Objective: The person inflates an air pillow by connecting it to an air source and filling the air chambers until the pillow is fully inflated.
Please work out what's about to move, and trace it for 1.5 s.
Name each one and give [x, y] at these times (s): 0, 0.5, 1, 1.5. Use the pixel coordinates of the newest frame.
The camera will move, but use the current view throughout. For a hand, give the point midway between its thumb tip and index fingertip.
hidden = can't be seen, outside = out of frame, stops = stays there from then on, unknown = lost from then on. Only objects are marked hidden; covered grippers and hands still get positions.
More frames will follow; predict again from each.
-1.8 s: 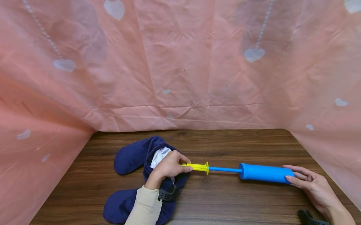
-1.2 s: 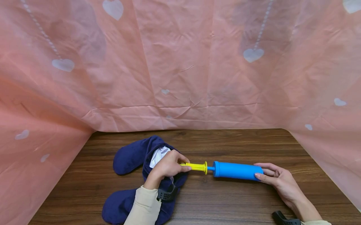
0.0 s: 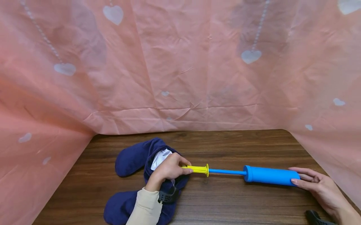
blue and yellow hand air pump: [257, 175] [238, 174] [225, 174] [233, 174]

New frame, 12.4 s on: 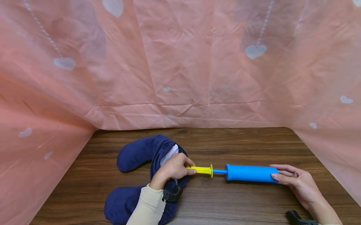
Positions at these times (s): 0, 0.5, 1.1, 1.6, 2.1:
blue and yellow hand air pump: [240, 173] [264, 177] [248, 175] [229, 174] [230, 173]
right hand: [274, 170] [305, 173] [283, 172] [260, 172] [262, 171]

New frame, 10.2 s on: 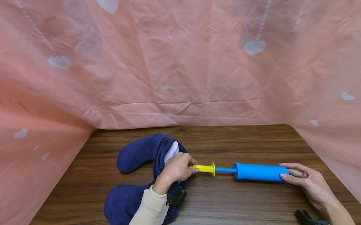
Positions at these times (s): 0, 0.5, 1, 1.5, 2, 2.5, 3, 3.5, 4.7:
blue and yellow hand air pump: [248, 172] [229, 171] [243, 172] [264, 174] [250, 173] [231, 172] [239, 172] [264, 174] [232, 172]
right hand: [281, 170] [260, 168] [276, 169] [304, 172] [284, 171] [262, 169] [271, 170] [303, 173] [263, 169]

